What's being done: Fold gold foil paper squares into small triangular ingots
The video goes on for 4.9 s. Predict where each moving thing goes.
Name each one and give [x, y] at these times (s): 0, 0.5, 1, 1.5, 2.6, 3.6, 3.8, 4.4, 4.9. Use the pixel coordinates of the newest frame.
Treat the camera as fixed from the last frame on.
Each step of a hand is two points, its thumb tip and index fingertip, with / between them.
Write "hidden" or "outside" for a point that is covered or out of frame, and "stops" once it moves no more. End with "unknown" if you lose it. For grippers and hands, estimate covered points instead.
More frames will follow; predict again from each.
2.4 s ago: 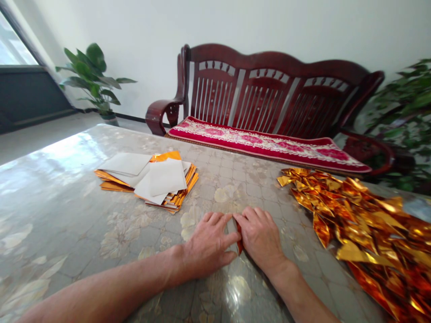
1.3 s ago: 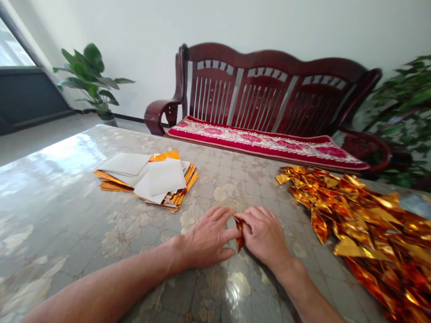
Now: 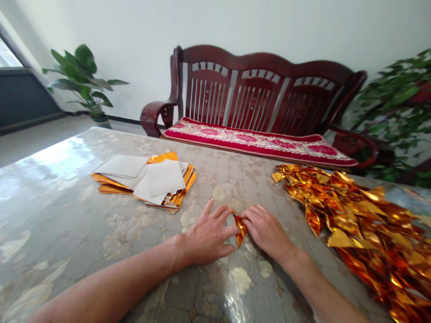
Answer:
folded gold foil paper: [240, 230] [239, 230] [239, 230] [238, 230] [238, 228] [238, 230] [236, 224] [232, 225] [231, 224]
left hand: [235, 247]/[240, 231] [235, 246]/[240, 229] [235, 247]/[241, 228] [234, 248]/[240, 225] [236, 236]/[237, 215] [239, 235]/[237, 219] [237, 244]/[235, 241] [227, 223]/[224, 227] [224, 222]/[222, 208]
right hand: [246, 218]/[243, 222] [244, 221]/[238, 218] [244, 221]/[238, 221] [244, 224]/[236, 221] [249, 223]/[240, 222] [245, 225]/[242, 229] [245, 227]/[243, 232] [239, 224]/[236, 226] [238, 221]/[240, 215]

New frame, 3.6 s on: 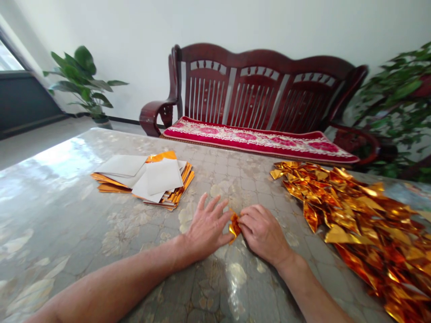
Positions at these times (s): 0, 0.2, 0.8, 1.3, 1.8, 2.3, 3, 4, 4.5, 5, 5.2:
left hand: [235, 231]/[234, 216] [233, 240]/[232, 238] [224, 220]/[221, 223] [221, 219]/[220, 205] [218, 212]/[217, 211] [221, 214]/[218, 212] [222, 216]/[220, 213] [220, 222]/[217, 224] [225, 232]/[217, 230] [222, 223]/[218, 212] [221, 223]/[215, 216]
right hand: [241, 221]/[239, 226] [242, 223]/[240, 228] [236, 221]/[233, 223] [235, 218]/[237, 212] [238, 218]/[238, 217] [236, 216]/[236, 218] [232, 217]/[232, 215] [237, 220]/[236, 225] [239, 223]/[241, 234] [238, 225]/[240, 229] [237, 225]/[239, 230]

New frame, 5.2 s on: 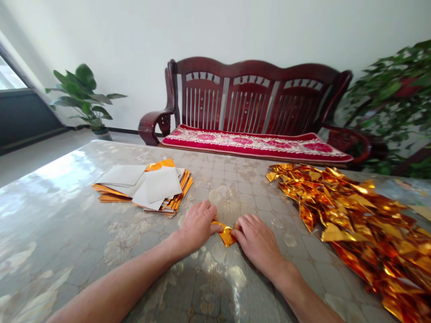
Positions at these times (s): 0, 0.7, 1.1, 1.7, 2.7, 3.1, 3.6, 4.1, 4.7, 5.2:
folded gold foil paper: [226, 234] [227, 224] [214, 227] [213, 234] [229, 221] [225, 228] [224, 229] [225, 231] [225, 234] [224, 236]
left hand: [220, 227]/[214, 220] [227, 217]/[223, 208] [227, 219]/[229, 209] [227, 225]/[226, 227] [230, 223]/[234, 214] [230, 218]/[228, 227] [229, 211]/[224, 227] [232, 215]/[230, 221] [229, 226]/[230, 227] [230, 223]/[228, 231]
right hand: [236, 229]/[238, 233] [236, 225]/[235, 234] [237, 217]/[235, 205] [230, 224]/[228, 221] [238, 215]/[238, 217] [234, 217]/[233, 218] [237, 217]/[233, 214] [240, 216]/[236, 216] [238, 222]/[236, 226] [238, 224]/[235, 229]

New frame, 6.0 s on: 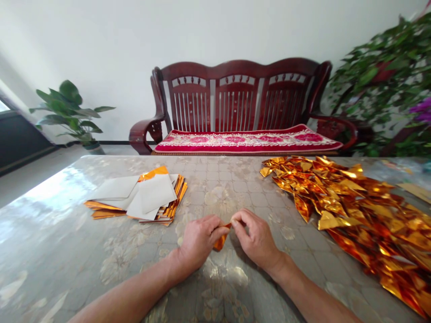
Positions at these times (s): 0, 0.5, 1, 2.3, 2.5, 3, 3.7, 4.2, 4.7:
folded gold foil paper: [221, 239] [222, 238] [222, 240] [223, 230] [223, 231] [223, 233] [225, 235] [224, 236] [226, 224]
left hand: [224, 227]/[219, 236] [225, 227]/[220, 237] [227, 227]/[222, 241] [224, 218]/[225, 228] [223, 218]/[225, 227] [225, 220]/[227, 229] [225, 224]/[227, 232] [225, 224]/[227, 235] [225, 224]/[227, 230]
right hand: [235, 220]/[235, 228] [235, 219]/[235, 228] [233, 219]/[233, 229] [231, 218]/[231, 221] [233, 218]/[230, 221] [231, 214]/[232, 222] [226, 220]/[230, 222] [228, 222]/[232, 226] [232, 215]/[236, 224]

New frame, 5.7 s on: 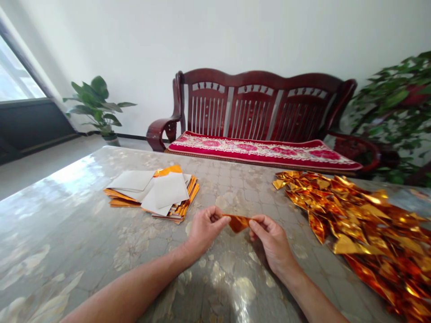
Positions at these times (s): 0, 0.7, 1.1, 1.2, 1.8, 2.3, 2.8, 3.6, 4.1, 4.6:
left hand: [229, 217]/[223, 222] [227, 217]/[233, 218] [236, 228]/[231, 222] [235, 226]/[229, 223] [223, 222]/[224, 224] [223, 223]/[227, 225] [225, 225]/[229, 227] [226, 226]/[229, 230] [227, 229]/[233, 232] [231, 231]/[236, 232]
right hand: [249, 220]/[251, 222] [248, 220]/[250, 223] [249, 221]/[252, 224] [250, 221]/[252, 224] [250, 228]/[248, 230] [250, 229]/[248, 233] [250, 230]/[246, 232] [247, 233]/[239, 232] [246, 232]/[235, 232] [244, 233]/[234, 233]

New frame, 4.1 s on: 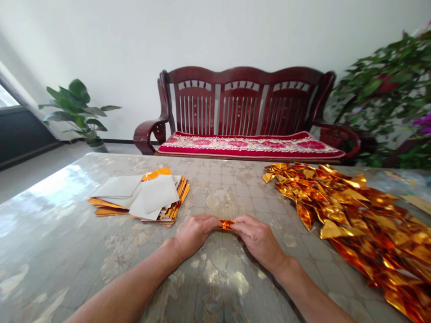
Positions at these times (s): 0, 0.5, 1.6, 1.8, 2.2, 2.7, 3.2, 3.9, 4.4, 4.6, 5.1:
left hand: [218, 226]/[224, 229] [222, 228]/[227, 228] [223, 226]/[228, 228] [222, 227]/[226, 230] [219, 229]/[224, 233] [221, 223]/[224, 215] [219, 220]/[225, 216] [222, 222]/[221, 228] [221, 229]/[222, 232] [220, 231]/[222, 234] [221, 236]/[223, 240]
right hand: [236, 228]/[226, 228] [234, 229]/[225, 230] [230, 229]/[224, 231] [230, 229]/[224, 232] [231, 228]/[227, 236] [231, 226]/[222, 225] [234, 223]/[226, 219] [233, 224]/[223, 221] [232, 226]/[224, 232] [232, 227]/[227, 237] [234, 231]/[230, 244]

